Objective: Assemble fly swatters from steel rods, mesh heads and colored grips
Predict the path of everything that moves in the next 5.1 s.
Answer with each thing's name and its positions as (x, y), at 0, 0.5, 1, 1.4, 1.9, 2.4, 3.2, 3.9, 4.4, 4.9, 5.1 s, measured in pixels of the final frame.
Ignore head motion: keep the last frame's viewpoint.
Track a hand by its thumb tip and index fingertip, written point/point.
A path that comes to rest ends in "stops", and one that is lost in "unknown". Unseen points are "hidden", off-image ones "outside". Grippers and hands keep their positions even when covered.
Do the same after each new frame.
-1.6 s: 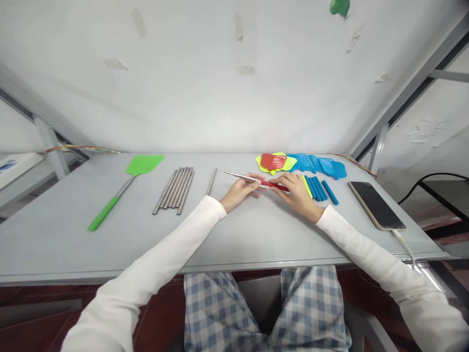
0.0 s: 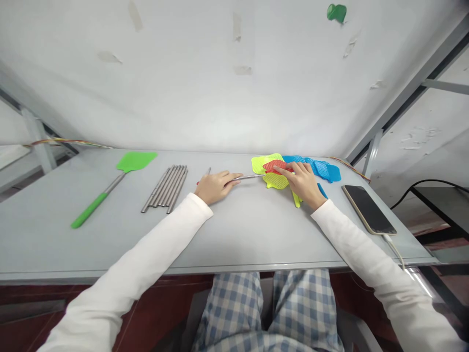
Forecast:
steel rod: (239, 178) (239, 178) (239, 180) (238, 179) (237, 179) (240, 181) (240, 184) (130, 174) (131, 178) (127, 183) (127, 183)
red grip: hidden hidden (199, 185) (198, 187) (197, 185) (197, 183) (196, 188) (100, 207) (98, 213) (108, 203) (108, 203)
red mesh head: (276, 167) (277, 168) (281, 170) (281, 168) (280, 169) (284, 179) (286, 179) (150, 147) (151, 157) stops
steel rod: (209, 172) (209, 172) (209, 172) (209, 172) (209, 172) (209, 172) (209, 172) (209, 172) (209, 172) (209, 172) (193, 176)
left hand: (239, 181)/(241, 175) (239, 180)/(241, 175) (239, 183)/(241, 178) (239, 182)/(241, 177) (239, 182)/(238, 179) (241, 184)/(244, 176) (246, 188)/(246, 182) (134, 172)/(133, 176) (136, 175)/(127, 178) (203, 182)/(200, 181) (207, 187)/(199, 182)
right hand: (290, 174)/(274, 168) (285, 176)/(273, 171) (284, 179)/(270, 175) (282, 180)/(267, 175) (270, 189)/(262, 182) (283, 167)/(282, 171) (284, 170)/(284, 171) (284, 174)/(279, 178) (280, 179)/(279, 180) (287, 180)/(293, 180) (291, 187)/(294, 188)

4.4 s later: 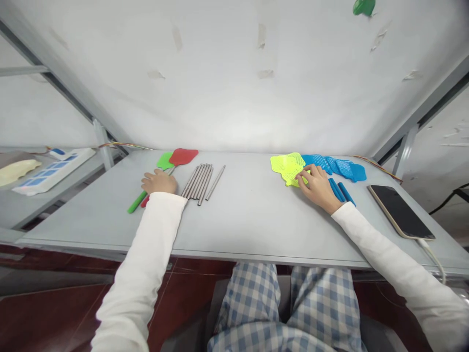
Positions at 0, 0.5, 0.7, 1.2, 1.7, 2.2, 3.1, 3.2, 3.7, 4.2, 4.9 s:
red grip: (146, 201) (154, 194) stops
steel rod: (215, 182) (215, 182) (222, 171) (225, 170) (260, 178) (262, 172) (269, 173) (272, 175) (260, 167) (251, 161) (258, 169)
yellow grip: hidden hidden hidden hidden (298, 178) (288, 182) (288, 181) (290, 182) (271, 191) (246, 184) (245, 171)
yellow mesh head: (293, 177) (293, 177) (300, 176) (287, 172) (287, 172) (287, 172) (287, 172) (287, 172) (287, 172) (279, 184) (288, 180)
left hand: (172, 171)/(165, 174) (227, 179)/(223, 178) (230, 183)/(223, 179) (233, 179)/(225, 173) (264, 172)/(263, 168) (258, 168)/(258, 169) (268, 173)/(267, 172) (274, 177)/(273, 175) (265, 168)/(267, 178) (254, 161)/(258, 161) (253, 173)/(254, 168)
right hand: (300, 177)/(298, 179) (306, 178)/(312, 178) (311, 185)/(314, 186) (316, 189)/(311, 187) (299, 182)/(293, 173) (298, 182)/(288, 174) (293, 184)/(284, 177) (292, 186)/(283, 176) (287, 191)/(281, 181) (287, 195)/(282, 186) (295, 184)/(292, 184)

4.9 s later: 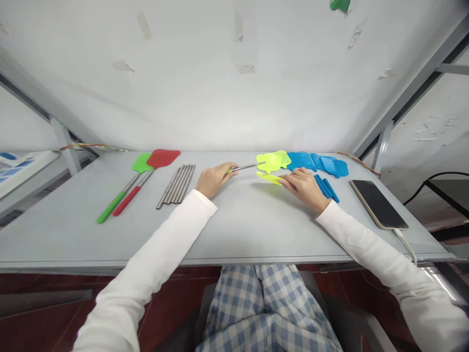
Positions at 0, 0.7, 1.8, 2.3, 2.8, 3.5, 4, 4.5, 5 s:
steel rod: (242, 168) (242, 169) (242, 172) (242, 172) (242, 172) (242, 178) stops
yellow grip: (229, 171) hidden hidden hidden hidden (228, 181) (199, 181) stops
yellow mesh head: (273, 179) (281, 171) (281, 171) (281, 170) (280, 171) (280, 175) (280, 176) (287, 174) (288, 175)
left hand: (238, 173)/(238, 168) (236, 173)/(238, 168) (236, 174)/(238, 170) (236, 174)/(238, 170) (236, 175)/(239, 170) (238, 178)/(240, 177) (241, 179)/(245, 175) (242, 179)/(242, 176) (244, 182)/(247, 179)
right hand: (279, 182)/(277, 182) (289, 172)/(287, 171) (293, 170)/(285, 170) (295, 170)/(285, 168) (294, 171)/(283, 170) (290, 174)/(281, 175) (291, 175)/(281, 177) (289, 177)/(297, 153) (286, 175)/(288, 177)

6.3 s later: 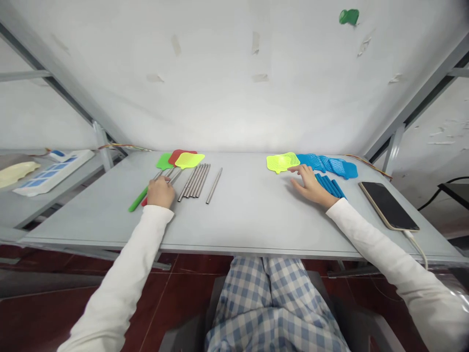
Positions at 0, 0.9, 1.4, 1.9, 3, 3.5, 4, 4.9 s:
steel rod: (214, 186) (245, 182) (253, 172) (251, 172) (252, 173) (259, 161) (265, 173) (265, 174)
yellow grip: hidden (293, 181) (286, 183) (286, 178) (255, 184) (254, 182) stops
yellow mesh head: (278, 162) (278, 162) (278, 162) (278, 162) (279, 163) (278, 182) (280, 180) (300, 152)
left hand: (169, 185)/(171, 179) (245, 184)/(243, 182) (253, 170)/(250, 171) (250, 169)/(247, 171) (254, 162)/(256, 176) (260, 166)/(262, 172) (262, 178)/(263, 178) (262, 179)/(263, 177)
right hand: (292, 180)/(288, 172) (289, 184)/(286, 176) (290, 184)/(288, 183) (290, 180)/(286, 178) (281, 176)/(278, 172) (278, 192)/(281, 170) (277, 189)/(281, 176) (296, 165)/(296, 165)

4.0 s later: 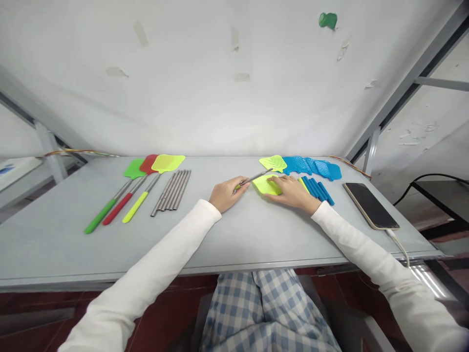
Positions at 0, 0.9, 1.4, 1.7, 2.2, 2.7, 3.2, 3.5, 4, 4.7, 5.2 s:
steel rod: (251, 179) (251, 180) (249, 179) (248, 181) (249, 183) (199, 176) (153, 185) (155, 182) (157, 186) stops
yellow grip: (237, 187) (238, 187) (236, 187) (225, 187) (206, 189) (186, 190) (170, 196) (161, 200) (145, 207) stops
yellow mesh head: (267, 185) (287, 156) (288, 158) (290, 159) (288, 163) (232, 143) (169, 163) (173, 162) stops
steel rod: hidden hidden hidden hidden hidden hidden hidden hidden (191, 182) (209, 181) (244, 187)
yellow grip: (303, 185) (303, 185) (303, 185) (303, 185) (303, 185) (303, 185) (303, 185) (303, 185) hidden hidden (282, 186)
steel rod: hidden hidden hidden hidden hidden hidden hidden hidden hidden (206, 179) (220, 184)
left hand: (248, 185)/(249, 184) (247, 185)/(249, 183) (246, 183)/(249, 181) (247, 185)/(251, 183) (246, 186)/(250, 182) (197, 182)/(194, 180) (151, 198)/(153, 184) (158, 194)/(157, 183) (190, 191)/(179, 187) (209, 189)/(205, 184) (248, 187)/(245, 177)
right hand: (265, 195)/(268, 181) (282, 170)/(283, 169) (280, 172)/(279, 169) (279, 174)/(280, 171) (275, 178)/(275, 176) (275, 178)/(272, 173) (279, 181)/(276, 178) (279, 181)/(277, 179) (294, 173)/(289, 174) (283, 189)/(275, 182) (283, 187)/(276, 179)

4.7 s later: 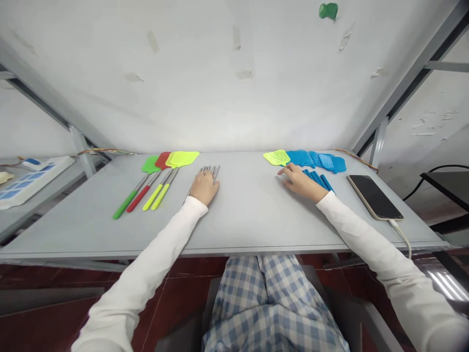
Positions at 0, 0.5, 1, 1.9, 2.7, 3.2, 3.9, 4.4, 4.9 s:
steel rod: (215, 175) (249, 180) (250, 170) (252, 169) (255, 163) (266, 168) (264, 169) (262, 169) (259, 170)
yellow grip: hidden (283, 178) (281, 177) (275, 175) (245, 183) (250, 175) (251, 175) (250, 175) (246, 175)
yellow mesh head: (277, 157) (277, 157) (277, 157) (277, 157) (276, 170) (290, 155) (293, 145) (299, 145) (297, 148)
steel rod: (213, 172) (225, 176) stops
left hand: (216, 182)/(213, 178) (252, 180)/(250, 171) (251, 169)/(249, 166) (267, 173)/(268, 172) (255, 161)/(261, 170) (263, 173)/(267, 175) (258, 174)/(259, 177) stops
right hand: (286, 181)/(278, 175) (286, 180)/(279, 173) (279, 178)/(278, 177) (272, 174)/(269, 169) (273, 178)/(281, 167) (299, 152)/(298, 149) (290, 156)/(290, 154) (287, 159)/(290, 155) (282, 163)/(284, 160)

